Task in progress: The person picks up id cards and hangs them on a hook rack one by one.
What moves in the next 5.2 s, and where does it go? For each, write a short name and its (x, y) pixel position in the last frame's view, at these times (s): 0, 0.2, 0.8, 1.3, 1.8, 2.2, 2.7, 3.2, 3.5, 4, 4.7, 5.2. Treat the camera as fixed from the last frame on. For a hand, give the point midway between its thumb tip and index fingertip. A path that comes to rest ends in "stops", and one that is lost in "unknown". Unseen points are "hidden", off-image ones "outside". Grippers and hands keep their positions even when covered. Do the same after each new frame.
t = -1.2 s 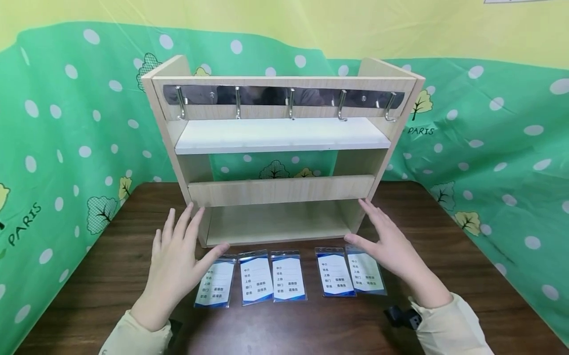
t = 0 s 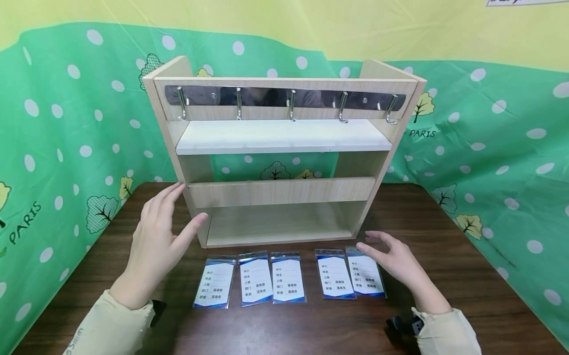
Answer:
blue and white ID card: (365, 273) (365, 273) (365, 273) (365, 273) (366, 272) (365, 272) (364, 272) (366, 273) (366, 270) (363, 264) (362, 255) (365, 239)
left hand: (201, 201) (200, 195) (194, 173) (185, 148) (177, 118) (176, 106) (179, 90) (168, 83) (169, 82) stops
right hand: (373, 241) (373, 241) (372, 250) (372, 255) (371, 258) (370, 261) (370, 262) (373, 259) (375, 255) (373, 243) (374, 231) (379, 214)

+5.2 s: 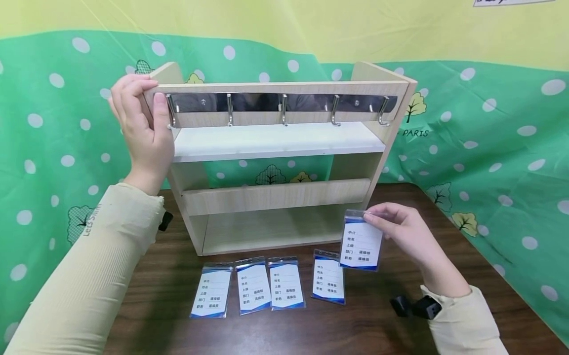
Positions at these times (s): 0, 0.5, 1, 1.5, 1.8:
blue and white ID card: (362, 242) (366, 213) (373, 183) (385, 161) (386, 154)
right hand: (375, 216) (384, 186) (396, 150) (404, 127) (406, 121)

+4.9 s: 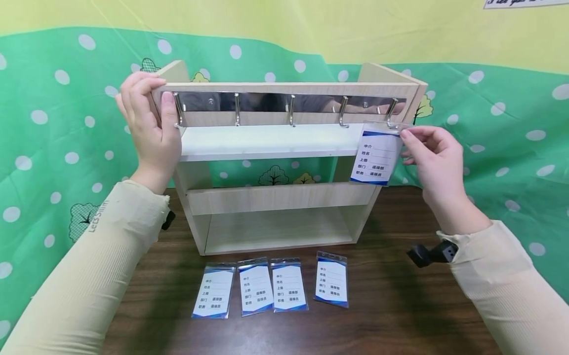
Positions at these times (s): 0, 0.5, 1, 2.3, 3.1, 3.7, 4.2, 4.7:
right hand: (414, 130) (416, 160) (406, 194) (393, 227) (377, 239) (366, 245) (360, 248) (351, 254)

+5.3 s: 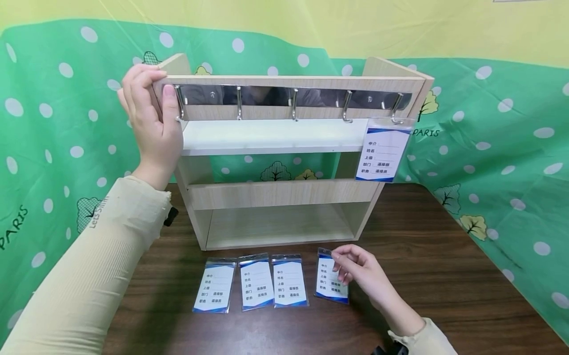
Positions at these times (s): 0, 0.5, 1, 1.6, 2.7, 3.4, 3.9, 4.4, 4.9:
right hand: (343, 257) (349, 255) (357, 256) (357, 256) (355, 270) (350, 257) stops

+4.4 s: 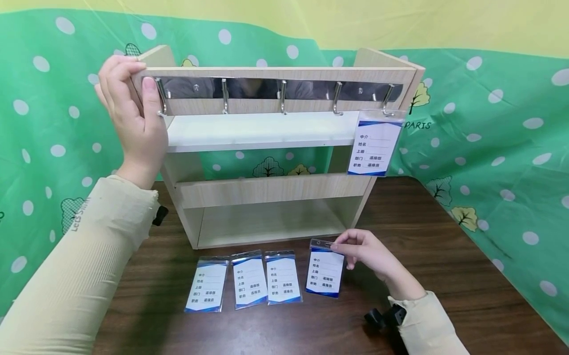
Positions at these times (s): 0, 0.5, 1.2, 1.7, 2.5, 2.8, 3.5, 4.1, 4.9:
blue and white ID card: (325, 269) (324, 270) (323, 279) (317, 290) (313, 299) (311, 300) (312, 305) (311, 287) (313, 270)
right hand: (344, 249) (340, 248) (333, 258) (326, 267) (319, 273) (318, 274) (316, 276) (321, 264) (328, 250)

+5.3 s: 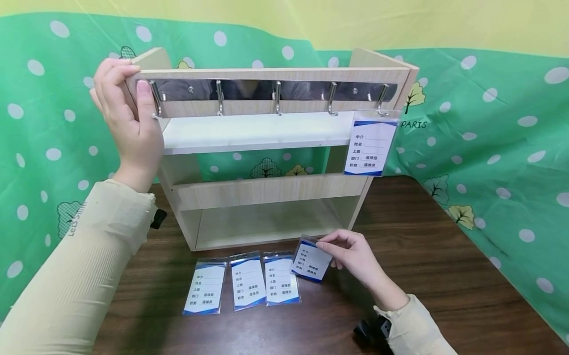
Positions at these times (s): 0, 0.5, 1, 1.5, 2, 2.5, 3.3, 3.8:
blue and white ID card: (312, 259) (315, 254) (326, 246) (340, 234) (348, 218) (352, 203) (348, 183) (344, 170)
right hand: (328, 246) (336, 238) (350, 225) (366, 212) (371, 192) (375, 177) (375, 155) (369, 143)

